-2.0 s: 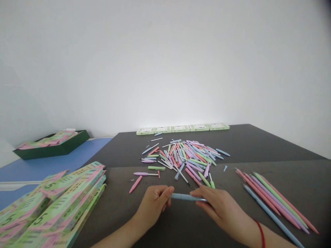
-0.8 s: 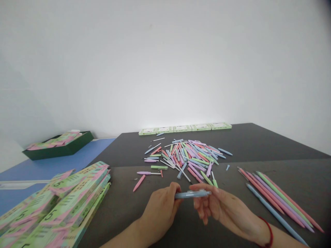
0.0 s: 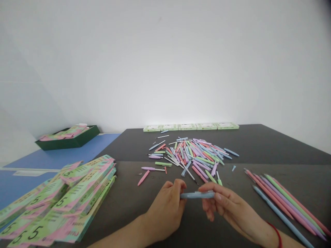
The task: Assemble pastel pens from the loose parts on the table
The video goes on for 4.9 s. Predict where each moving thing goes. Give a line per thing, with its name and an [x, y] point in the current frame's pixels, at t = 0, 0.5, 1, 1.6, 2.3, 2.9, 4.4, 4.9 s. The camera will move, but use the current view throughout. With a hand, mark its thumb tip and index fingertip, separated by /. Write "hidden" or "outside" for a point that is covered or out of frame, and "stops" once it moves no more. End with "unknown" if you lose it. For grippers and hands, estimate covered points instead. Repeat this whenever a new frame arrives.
light blue pen: [190, 196] [208, 199] [221, 195] [230, 190] [273, 205] [259, 202] hidden [252, 200]
green pen barrel with clip: [220, 183] [220, 183] [220, 183] [220, 183] [220, 183] [220, 183] [204, 194] [201, 184]
left hand: [183, 199]/[187, 193] [200, 215]/[206, 220] [193, 201]/[198, 201] [192, 204]/[198, 201] [191, 207]/[199, 202] [200, 234]/[208, 233] [181, 193]/[188, 188] [177, 192]/[186, 187]
right hand: [213, 194]/[201, 193] [212, 173]/[206, 178] [218, 161]/[224, 168] [229, 156]/[229, 162] [253, 167]/[258, 175] [239, 183]/[230, 174] [207, 193]/[205, 193] [202, 181]/[202, 182]

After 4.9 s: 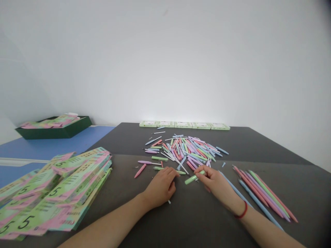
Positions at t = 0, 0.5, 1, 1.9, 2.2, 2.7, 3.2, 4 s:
green pen barrel with clip: [194, 178] [191, 180] [200, 174] [168, 169] [178, 181] [182, 189] [183, 188] [173, 177]
left hand: [172, 185]/[181, 180] [172, 183]/[180, 178] [170, 182]/[180, 175] [171, 172]/[176, 172] [177, 183]/[183, 179] [180, 191]/[188, 187] [180, 193]/[185, 189] [173, 173]/[177, 173]
right hand: [196, 175]/[195, 176] [191, 182]/[187, 182] [202, 170]/[202, 173] [174, 184]/[175, 179] [187, 183]/[185, 183] [198, 188]/[190, 186] [185, 194]/[179, 190] [212, 160]/[208, 161]

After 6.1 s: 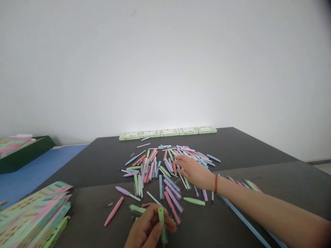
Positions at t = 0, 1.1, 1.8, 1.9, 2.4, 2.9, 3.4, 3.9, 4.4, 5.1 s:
green pen barrel with clip: [162, 224] [163, 224] [165, 220] [166, 220] [162, 224] outside outside [174, 242] [152, 217] [146, 208]
green pen: [142, 211] [142, 211] [142, 211] [142, 211] [142, 211] [142, 211] [149, 207] [180, 198] [184, 224] [184, 224]
left hand: [164, 223]/[169, 222] [169, 225]/[174, 227] [170, 229]/[175, 228] [169, 228]/[175, 227] [166, 226]/[174, 223] outside outside outside [159, 220]/[162, 229] [153, 208]/[158, 200]
right hand: [178, 172]/[172, 166] [174, 174]/[173, 177] [167, 213]/[165, 215] [170, 214]/[168, 216] [171, 214]/[164, 211] [180, 206]/[175, 209] [154, 211]/[155, 205] [174, 189]/[178, 201] [177, 207]/[177, 216] [180, 204]/[170, 180]

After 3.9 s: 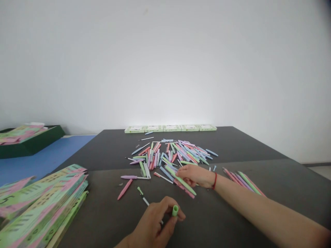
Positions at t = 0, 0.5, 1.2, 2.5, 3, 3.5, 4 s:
green pen barrel with clip: [175, 211] [158, 192] [153, 185] [154, 185] [161, 193] [168, 206] [166, 208]
green pen: [180, 180] [184, 194] [183, 194] [193, 191] [185, 184] [185, 179] [185, 179]
left hand: [176, 219]/[182, 217] [164, 194]/[166, 201] [159, 186]/[162, 181] [158, 186]/[163, 186] [164, 194]/[170, 201] [173, 209]/[178, 220] [173, 212]/[174, 221]
right hand: [176, 175]/[179, 185] [178, 186]/[178, 194] [181, 184]/[173, 166] [184, 177]/[181, 165] [176, 190]/[164, 179] [152, 183]/[152, 183] [145, 186]/[145, 184]

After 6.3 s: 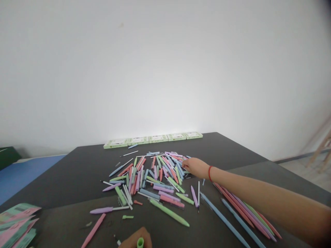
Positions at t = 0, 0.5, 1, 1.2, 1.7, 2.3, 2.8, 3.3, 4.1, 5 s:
green pen barrel with clip: hidden hidden [141, 244] outside outside outside outside outside outside outside
green pen: [169, 212] [169, 212] [169, 212] [169, 212] [169, 212] [168, 216] [174, 229] stops
white ink refill: [199, 194] [199, 194] [199, 194] [199, 194] [199, 194] [199, 194] [199, 194] [199, 194] [201, 242] [206, 244]
right hand: [184, 169]/[184, 167] [180, 158]/[179, 154] [174, 155]/[174, 152] [174, 157]/[174, 154] [175, 176]/[173, 176] [184, 222]/[181, 221] [180, 211]/[179, 215] [159, 199]/[158, 201] outside outside

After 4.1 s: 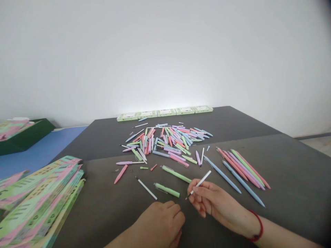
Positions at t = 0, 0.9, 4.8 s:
white ink refill: [199, 184] [203, 185] [182, 173]
left hand: [177, 231]/[179, 232] [176, 201]/[176, 202] unknown
right hand: [193, 186]/[191, 193] [195, 188]/[187, 188] [199, 136]/[194, 136]

